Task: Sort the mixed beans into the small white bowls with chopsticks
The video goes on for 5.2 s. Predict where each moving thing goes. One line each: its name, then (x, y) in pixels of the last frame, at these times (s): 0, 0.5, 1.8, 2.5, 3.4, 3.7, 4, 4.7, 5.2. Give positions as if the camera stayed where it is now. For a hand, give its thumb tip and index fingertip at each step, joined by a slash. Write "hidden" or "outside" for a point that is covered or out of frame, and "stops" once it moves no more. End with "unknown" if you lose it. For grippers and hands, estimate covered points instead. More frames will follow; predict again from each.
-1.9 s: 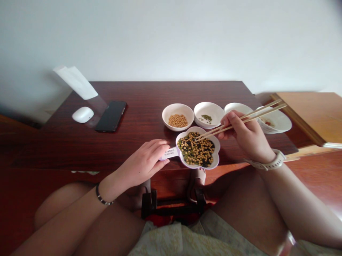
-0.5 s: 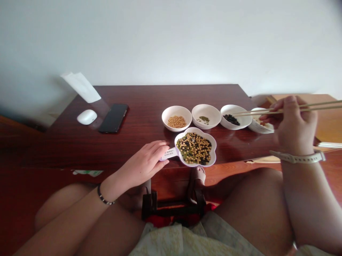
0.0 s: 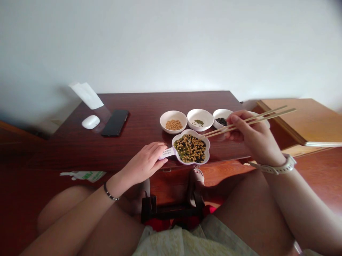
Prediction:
pair of wooden chopsticks: (247, 122) (266, 142) (211, 122) (208, 124) (206, 125) (207, 125) (206, 125) (225, 115) (265, 114)
right hand: (230, 117)/(229, 123) (242, 130)/(234, 143) (201, 116)/(201, 128) (198, 118)/(198, 129) (196, 119)/(197, 130) (197, 119)/(197, 130) (196, 119)/(196, 130) (216, 107)/(216, 119) (270, 107)/(264, 111)

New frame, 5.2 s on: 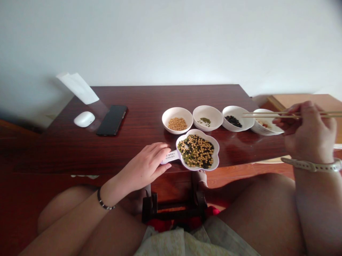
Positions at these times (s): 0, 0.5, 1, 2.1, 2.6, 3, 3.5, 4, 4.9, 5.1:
pair of wooden chopsticks: (294, 115) (272, 126) (246, 131) (233, 132) (229, 131) (229, 131) (233, 130) (236, 118) (231, 131) (229, 130)
right hand: (301, 107)/(294, 112) (258, 115)/(251, 129) (234, 122)/(229, 135) (218, 124)/(218, 136) (215, 124)/(215, 137) (215, 124)/(215, 137) (221, 121)/(219, 134) (230, 105)/(224, 118) (218, 122)/(216, 134) (215, 122)/(214, 135)

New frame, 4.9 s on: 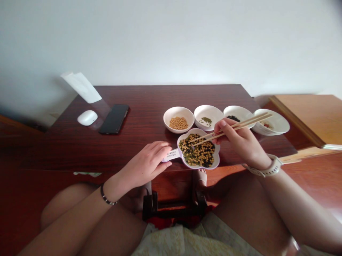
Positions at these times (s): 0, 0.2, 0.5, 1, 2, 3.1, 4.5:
pair of wooden chopsticks: (231, 129) (230, 129) (228, 129) (228, 129) (237, 124) (223, 131) (226, 130)
right hand: (219, 120)/(217, 133) (216, 121)/(215, 133) (214, 122)/(214, 134) (216, 122)/(215, 134) (227, 115)/(224, 128) (211, 123)/(211, 136) (213, 122)/(214, 134)

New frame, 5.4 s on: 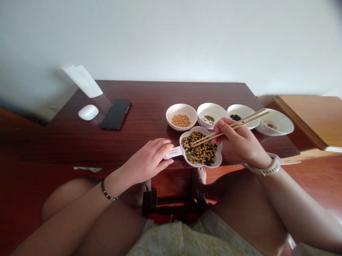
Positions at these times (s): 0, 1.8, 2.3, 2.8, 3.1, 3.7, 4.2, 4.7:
pair of wooden chopsticks: (230, 128) hidden (249, 192) (260, 149) (265, 127) (232, 132) (234, 129) (231, 129)

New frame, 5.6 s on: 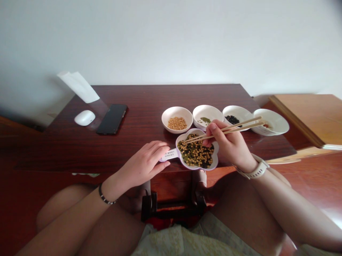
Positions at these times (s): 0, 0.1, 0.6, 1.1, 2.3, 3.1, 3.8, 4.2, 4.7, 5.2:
pair of wooden chopsticks: (223, 131) (223, 130) (222, 130) (220, 130) (222, 130) (234, 120) (222, 131) stops
right hand: (210, 125)/(208, 137) (211, 124)/(210, 136) (210, 124)/(207, 136) (209, 124)/(205, 136) (211, 123)/(207, 136) (227, 106)/(218, 120) (209, 124)/(206, 135) (205, 126)/(205, 136) stops

